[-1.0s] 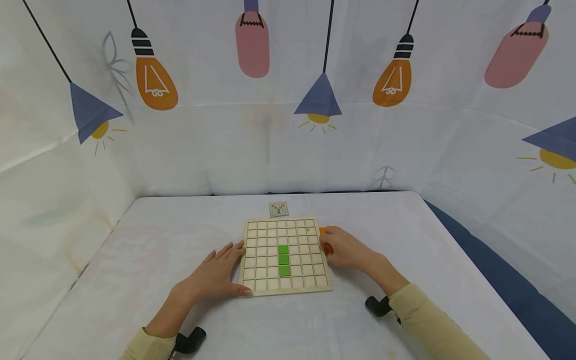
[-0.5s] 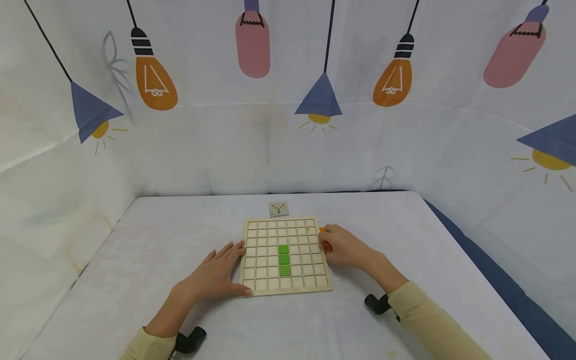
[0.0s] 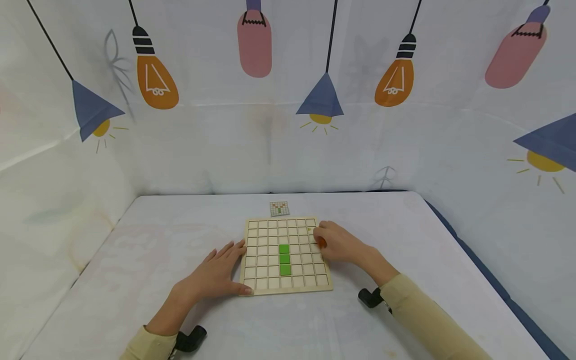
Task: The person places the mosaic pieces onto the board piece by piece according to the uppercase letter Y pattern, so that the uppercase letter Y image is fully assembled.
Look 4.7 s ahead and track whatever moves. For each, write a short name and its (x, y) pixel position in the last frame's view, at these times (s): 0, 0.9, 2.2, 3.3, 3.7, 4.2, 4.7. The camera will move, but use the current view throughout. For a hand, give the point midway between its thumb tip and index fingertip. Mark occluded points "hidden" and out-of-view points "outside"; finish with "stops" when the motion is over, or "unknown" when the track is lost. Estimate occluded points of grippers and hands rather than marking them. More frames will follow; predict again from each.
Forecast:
orange square mosaic tile: (321, 241) (309, 235) (289, 232) (273, 231) (267, 230) (263, 231) (262, 232)
right hand: (323, 250) (310, 244) (287, 239) (271, 239) (265, 238) (261, 237) (259, 237)

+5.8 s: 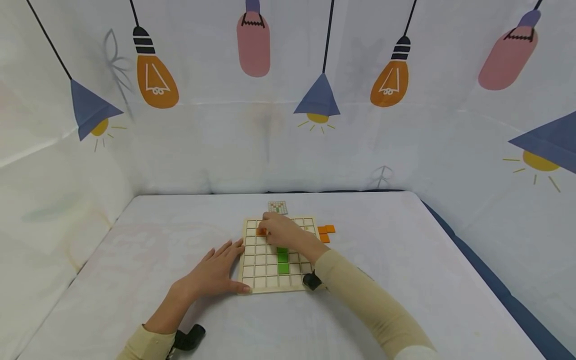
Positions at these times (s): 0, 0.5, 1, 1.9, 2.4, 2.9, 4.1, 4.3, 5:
right hand: (263, 236) (270, 236) (282, 233) (296, 238) (305, 239) (312, 241) (323, 243) stops

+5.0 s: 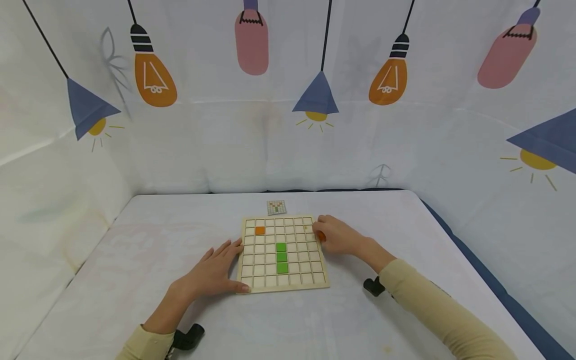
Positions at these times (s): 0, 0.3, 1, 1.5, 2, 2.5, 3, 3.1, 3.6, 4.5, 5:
orange square mosaic tile: (320, 235) (313, 235) (303, 233) (295, 232) (288, 232) (279, 234) (272, 236) stops
right hand: (322, 242) (315, 242) (304, 240) (296, 239) (288, 239) (278, 240) (271, 242) (269, 242) (269, 244) (269, 242) (273, 241)

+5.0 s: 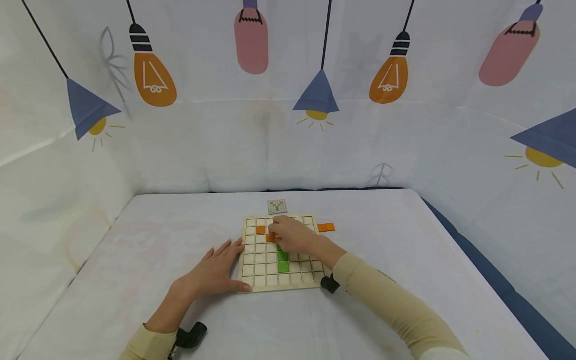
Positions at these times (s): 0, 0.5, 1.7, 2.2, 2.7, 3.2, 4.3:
right hand: (273, 241) (280, 239) (310, 230) (317, 228) (322, 230) stops

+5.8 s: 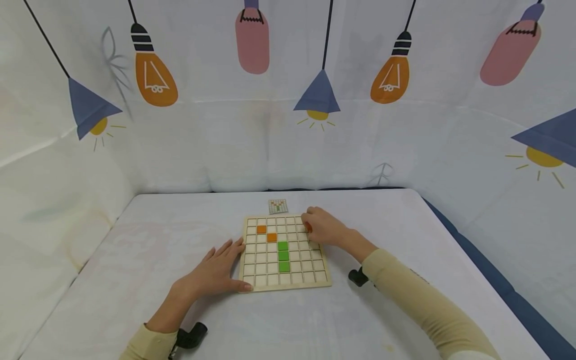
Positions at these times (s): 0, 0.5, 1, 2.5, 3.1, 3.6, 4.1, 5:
orange square mosaic tile: (309, 227) (302, 229) (296, 232) (292, 236) stops
right hand: (311, 234) (306, 236) (300, 239) (292, 243) (291, 242) (293, 241) (297, 240) (306, 237)

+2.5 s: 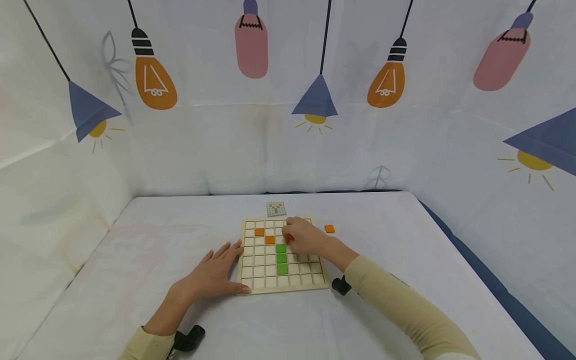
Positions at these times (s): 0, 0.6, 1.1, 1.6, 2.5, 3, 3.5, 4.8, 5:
right hand: (290, 245) (289, 243) (291, 243) (295, 242) (304, 238) (314, 235) (322, 233) (330, 234) (330, 235)

